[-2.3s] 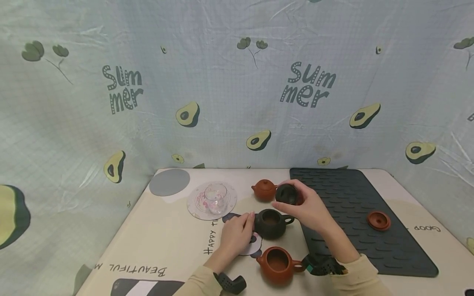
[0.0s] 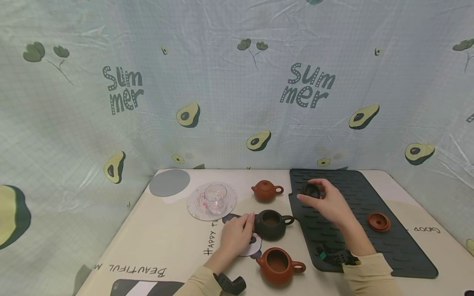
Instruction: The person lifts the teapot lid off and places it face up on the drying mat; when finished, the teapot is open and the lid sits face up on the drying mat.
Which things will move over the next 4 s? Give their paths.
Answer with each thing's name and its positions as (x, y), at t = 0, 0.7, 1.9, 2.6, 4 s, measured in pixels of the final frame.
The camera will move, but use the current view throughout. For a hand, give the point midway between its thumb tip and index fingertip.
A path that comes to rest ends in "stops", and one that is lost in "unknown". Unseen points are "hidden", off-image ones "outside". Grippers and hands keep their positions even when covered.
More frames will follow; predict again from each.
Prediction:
dark green teapot lid: (312, 192) (318, 194) (325, 203) (332, 207) (335, 211)
right hand: (301, 187) (305, 191) (315, 201) (323, 205) (325, 208)

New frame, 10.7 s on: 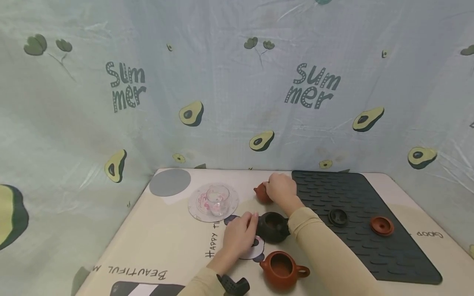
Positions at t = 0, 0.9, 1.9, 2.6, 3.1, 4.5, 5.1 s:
small red clay teapot lid: (264, 187) (266, 185) (266, 187) (266, 187) (266, 187) (269, 188) (277, 189)
left hand: (253, 219) (251, 191) stops
right hand: (265, 185) (265, 184) (265, 185) (266, 186) (266, 186) (269, 185) (278, 186)

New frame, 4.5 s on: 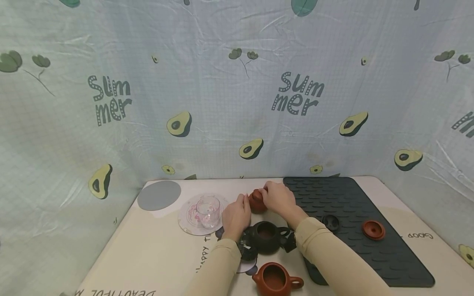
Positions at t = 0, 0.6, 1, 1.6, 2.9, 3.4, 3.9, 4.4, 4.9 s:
small red clay teapot lid: (259, 194) (267, 195) (274, 195) (279, 198) (293, 200) (299, 203) (301, 204) (303, 209) (303, 214)
right hand: (260, 192) (268, 192) (274, 191) (278, 194) (286, 198) (288, 203) (292, 203) (295, 210) (298, 215)

